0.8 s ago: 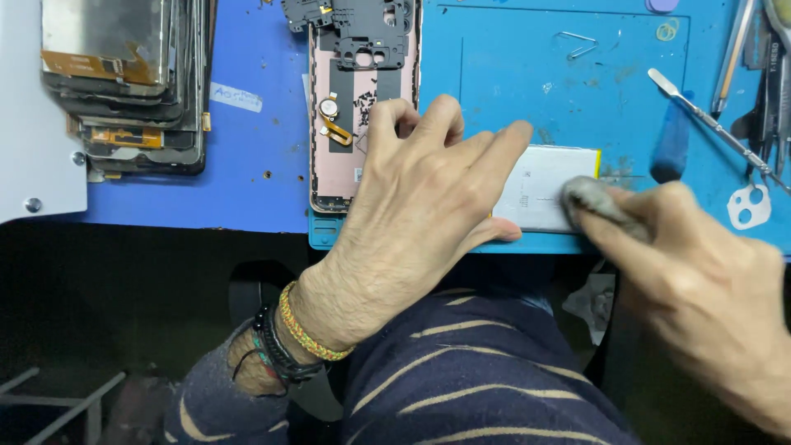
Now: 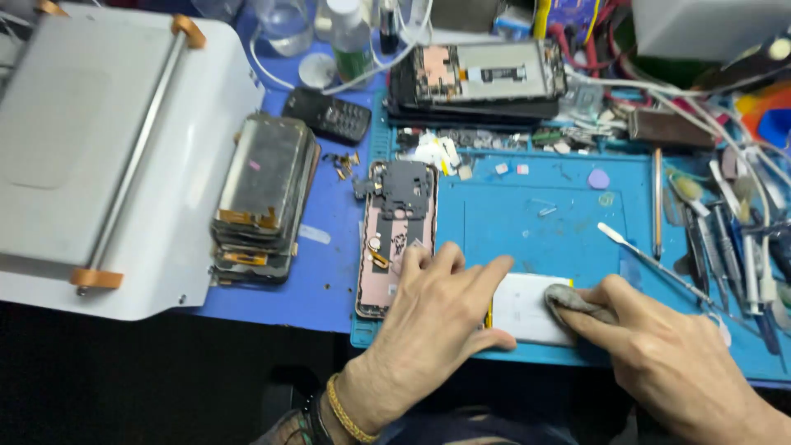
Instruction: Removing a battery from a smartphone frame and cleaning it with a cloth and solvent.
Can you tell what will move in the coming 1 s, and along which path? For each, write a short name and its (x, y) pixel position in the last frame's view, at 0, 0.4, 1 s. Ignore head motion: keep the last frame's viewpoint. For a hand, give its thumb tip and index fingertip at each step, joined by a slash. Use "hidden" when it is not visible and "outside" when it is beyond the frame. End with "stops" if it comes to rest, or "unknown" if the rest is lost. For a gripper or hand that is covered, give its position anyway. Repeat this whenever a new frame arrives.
gray cleaning cloth: (569, 302) (528, 285) (526, 284)
left hand: (512, 346)/(505, 257) (512, 349)/(507, 258) (510, 347)/(504, 231)
right hand: (604, 337)/(551, 296) (586, 331)/(534, 293) (572, 325)/(526, 291)

